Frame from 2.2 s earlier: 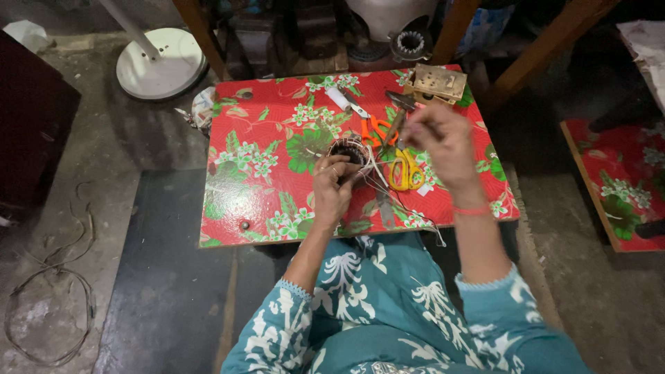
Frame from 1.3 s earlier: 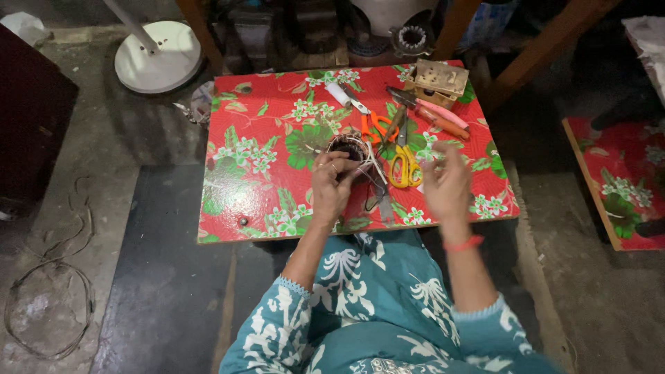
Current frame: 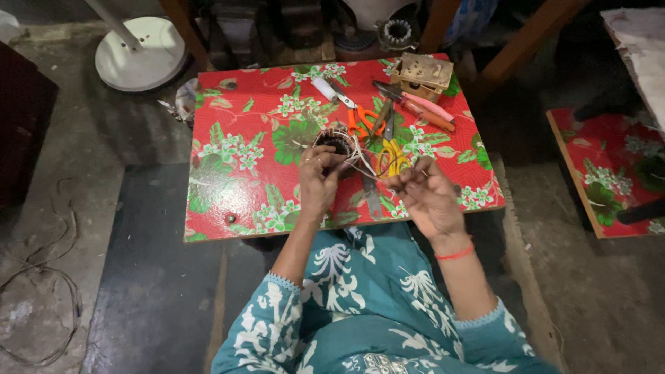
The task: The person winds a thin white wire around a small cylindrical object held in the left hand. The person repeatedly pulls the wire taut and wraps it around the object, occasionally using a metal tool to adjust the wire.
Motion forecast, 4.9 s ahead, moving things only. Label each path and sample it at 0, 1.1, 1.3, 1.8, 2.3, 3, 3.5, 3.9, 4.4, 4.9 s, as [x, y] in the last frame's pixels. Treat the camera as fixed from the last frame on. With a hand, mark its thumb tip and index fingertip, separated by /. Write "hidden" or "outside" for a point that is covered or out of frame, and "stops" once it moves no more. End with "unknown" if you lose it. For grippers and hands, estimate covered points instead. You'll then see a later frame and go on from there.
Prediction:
thin white wire thread: [372, 176] [380, 199] [376, 189] [387, 190] [370, 185] [361, 164] [360, 175] [357, 171] [356, 162] [356, 169]
right hand: [411, 186]/[417, 173] [430, 202]/[423, 182] [431, 188]/[425, 187] [450, 193]/[434, 192] [445, 259]/[429, 260] [346, 212]/[348, 188] [334, 222]/[343, 191] [334, 217]/[345, 180] [349, 195]/[354, 174] [364, 185]/[359, 170]

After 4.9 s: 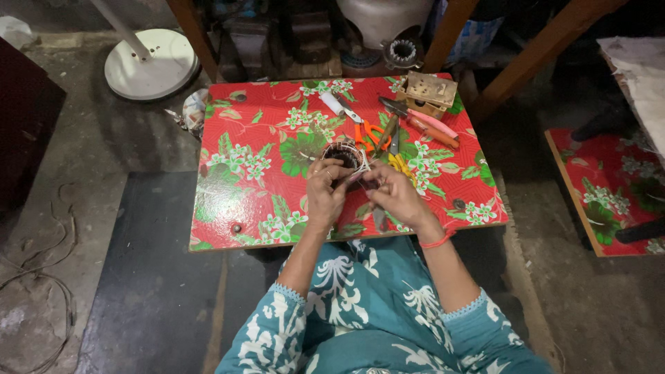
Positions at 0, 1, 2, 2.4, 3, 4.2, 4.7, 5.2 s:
thin white wire thread: [363, 179] [373, 187] [436, 184] [498, 220] [368, 182] [362, 172] [355, 174] [361, 172]
right hand: [371, 194]/[366, 180] [396, 173]/[378, 159] [532, 212]/[517, 206] [643, 163]/[645, 150] [386, 191]/[393, 172] [369, 176]/[370, 166] [367, 174]/[370, 171] [368, 175]/[369, 172]

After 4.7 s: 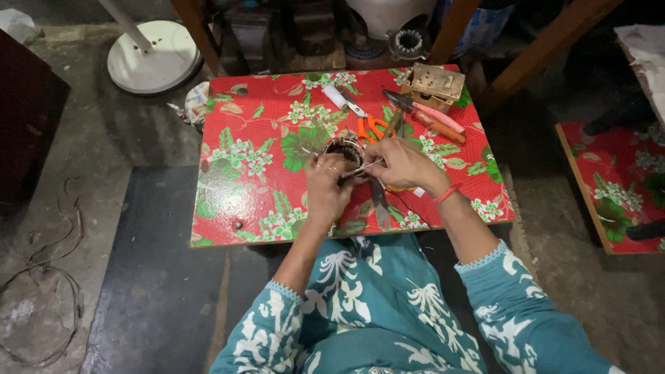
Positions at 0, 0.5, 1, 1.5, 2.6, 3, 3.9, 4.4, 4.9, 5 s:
thin white wire thread: [359, 170] [364, 168] [361, 174] [364, 179] [370, 169] [366, 166] [369, 177] [371, 160] [414, 153] [420, 155]
right hand: [371, 171]/[373, 167] [372, 172]/[372, 168] [367, 174]/[370, 170] [370, 191]/[375, 189] [369, 174]/[376, 167] [369, 168]/[374, 160] [374, 179]/[381, 175] [376, 143]/[376, 146] [473, 130]/[465, 134] [480, 139]/[472, 146]

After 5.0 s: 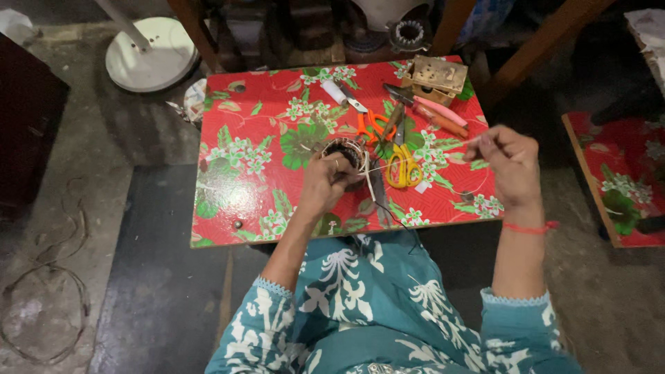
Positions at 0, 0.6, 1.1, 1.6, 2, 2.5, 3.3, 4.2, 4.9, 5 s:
thin white wire thread: [416, 155] [412, 166] [398, 177] [411, 181] [418, 184] [413, 183] [413, 184] [409, 181] [405, 184] [405, 186]
right hand: [476, 137]/[468, 144] [474, 166]/[474, 172] [451, 135]/[456, 133] [435, 145]/[434, 137] [457, 154]/[456, 150] [450, 153]/[454, 150] [453, 159]/[454, 155] [446, 144]/[448, 140] [450, 181]/[455, 182] [447, 167]/[455, 167]

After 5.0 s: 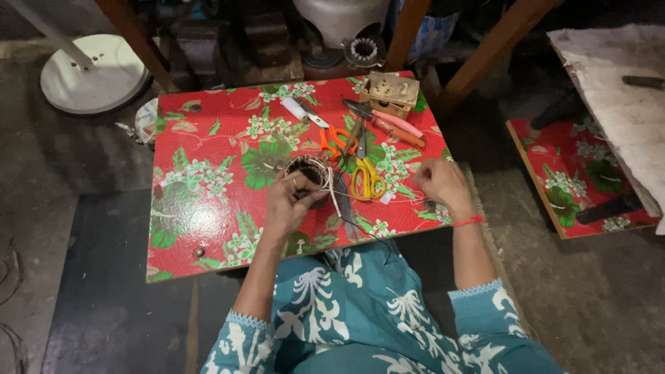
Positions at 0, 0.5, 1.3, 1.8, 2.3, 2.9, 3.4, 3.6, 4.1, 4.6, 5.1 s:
thin white wire thread: [374, 197] [364, 198] [344, 202] [340, 203] [336, 202] [336, 202] [336, 201] [335, 202] [336, 198] [331, 178] [333, 171]
left hand: [324, 194]/[315, 191] [325, 196]/[315, 191] [320, 197]/[313, 192] [322, 197]/[314, 191] [322, 198]/[313, 192] [323, 199]/[314, 192] [322, 198]/[312, 193] [323, 198]/[313, 193] [315, 193]/[314, 192] [319, 168]/[314, 166] [320, 163]/[313, 160]
right hand: [413, 177]/[420, 177] [392, 174]/[401, 174] [361, 211]/[364, 209] [350, 208]/[356, 205] [344, 208]/[347, 206] [346, 208]/[347, 207] [345, 205]/[348, 204] [345, 207]/[346, 206] [345, 206]/[349, 204] [346, 190]/[346, 187] [344, 180]/[350, 181]

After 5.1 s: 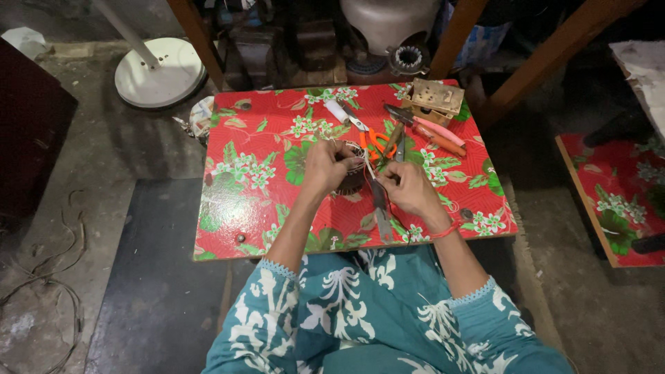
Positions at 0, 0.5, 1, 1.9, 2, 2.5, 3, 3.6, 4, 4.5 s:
thin white wire thread: [369, 170] [371, 172] [371, 179] [362, 183] [362, 183] [358, 181] stops
left hand: [357, 161]/[351, 158] [357, 163]/[353, 160] [363, 174]/[356, 171] [352, 186]/[351, 187] [351, 186]/[352, 185] [353, 187]/[353, 182] [357, 185]/[355, 181] [359, 186]/[352, 185] stops
right hand: [380, 179]/[386, 181] [379, 179]/[390, 186] [378, 185]/[380, 185] [369, 191]/[369, 185] [369, 191]/[370, 184] [359, 187]/[352, 170] [363, 189]/[350, 178] [367, 181]/[353, 167] [350, 166]/[348, 158] [349, 160]/[352, 154]

